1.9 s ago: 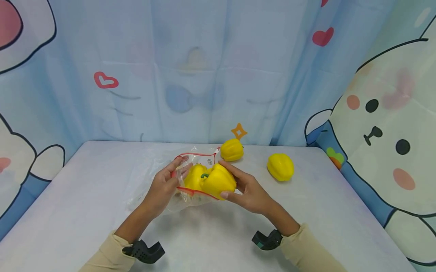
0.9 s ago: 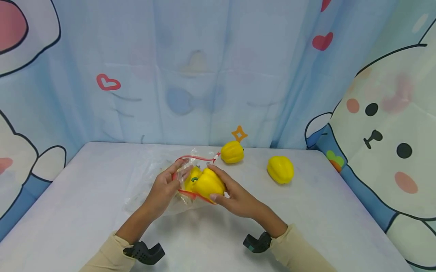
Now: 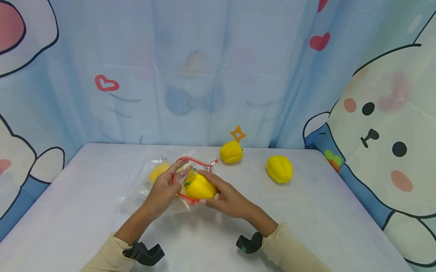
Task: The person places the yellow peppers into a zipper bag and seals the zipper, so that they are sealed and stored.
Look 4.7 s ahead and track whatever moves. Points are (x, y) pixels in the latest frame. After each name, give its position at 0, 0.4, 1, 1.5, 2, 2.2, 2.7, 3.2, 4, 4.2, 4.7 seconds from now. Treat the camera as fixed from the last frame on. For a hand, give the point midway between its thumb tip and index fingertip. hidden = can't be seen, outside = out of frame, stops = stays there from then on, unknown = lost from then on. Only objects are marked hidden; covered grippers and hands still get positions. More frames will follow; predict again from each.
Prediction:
yellow bell pepper: (201, 187) (200, 186) (199, 189) (197, 193) (195, 193) stops
right hand: (212, 184) (211, 181) (213, 182) (210, 186) (208, 187) (208, 189) (215, 180) (232, 167) (252, 148) stops

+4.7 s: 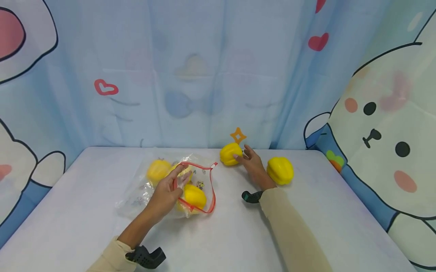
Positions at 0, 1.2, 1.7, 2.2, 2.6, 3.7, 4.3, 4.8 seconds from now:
yellow bell pepper: (231, 155) (231, 154) (232, 155) (232, 161) (233, 159) (228, 170) (217, 191) (210, 195)
right hand: (252, 148) (248, 149) (248, 151) (248, 155) (249, 154) (246, 165) (233, 184) (227, 188)

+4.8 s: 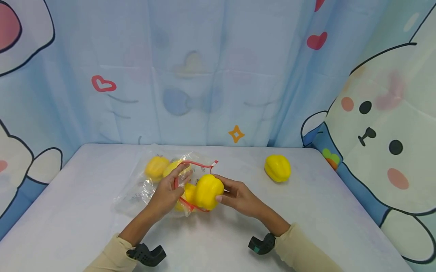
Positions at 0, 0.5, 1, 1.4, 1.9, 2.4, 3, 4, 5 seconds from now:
yellow bell pepper: (187, 196) (187, 196) (176, 193) (167, 191) (155, 188) (150, 187) hidden hidden hidden
yellow bell pepper: (208, 192) (202, 190) (195, 191) (193, 189) (190, 189) stops
left hand: (199, 174) (200, 175) (200, 174) (198, 172) (198, 173) (194, 170) (191, 168) stops
right hand: (225, 185) (219, 183) (213, 185) (211, 183) (203, 183) (204, 183) (214, 180) (235, 170) (266, 156)

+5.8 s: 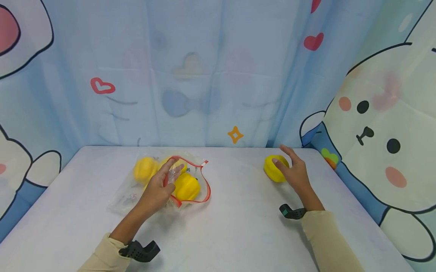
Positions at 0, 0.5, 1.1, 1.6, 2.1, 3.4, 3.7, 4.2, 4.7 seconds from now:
yellow bell pepper: (276, 168) (276, 169) (277, 168) (273, 167) (263, 166) (229, 172) (220, 177) (206, 188) (198, 184)
right hand: (288, 151) (289, 158) (291, 160) (285, 159) (274, 159) (241, 165) (231, 171) (216, 181) (209, 177)

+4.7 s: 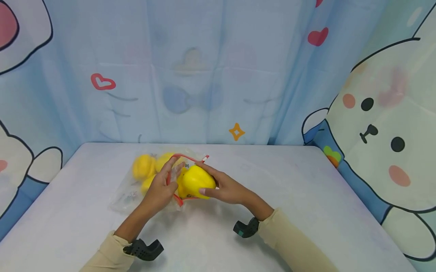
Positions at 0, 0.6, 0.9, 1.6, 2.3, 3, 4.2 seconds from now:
clear zipper bag with red seal: (159, 180) (154, 180) (152, 179) (150, 178) (148, 178) (151, 178) (155, 181)
yellow bell pepper: (149, 186) (142, 188) (140, 187) (137, 188) (135, 187) hidden hidden
yellow bell pepper: (199, 182) (190, 180) (187, 177) (180, 168) (176, 166) (174, 166) (176, 170)
left hand: (191, 167) (189, 165) (185, 162) (182, 160) (181, 160) (180, 160) (184, 165)
right hand: (210, 175) (203, 172) (200, 170) (195, 166) (192, 161) (198, 159) (205, 165)

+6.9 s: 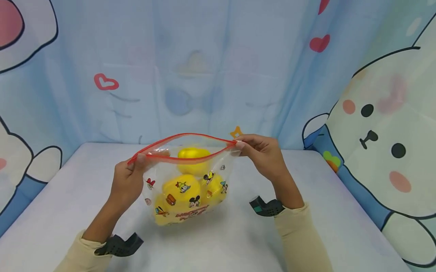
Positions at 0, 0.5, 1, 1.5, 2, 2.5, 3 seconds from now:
yellow bell pepper: (181, 191) (178, 190) (174, 192) (172, 192) (170, 195) hidden hidden
yellow bell pepper: (193, 160) (194, 162) (191, 164) (190, 164) (186, 166) (194, 166) hidden
left hand: (165, 159) (163, 149) (162, 152) (155, 139) (182, 138) (232, 151) (233, 143)
right hand: (247, 143) (245, 144) (234, 149) (231, 149) (227, 150) (226, 152) (224, 154)

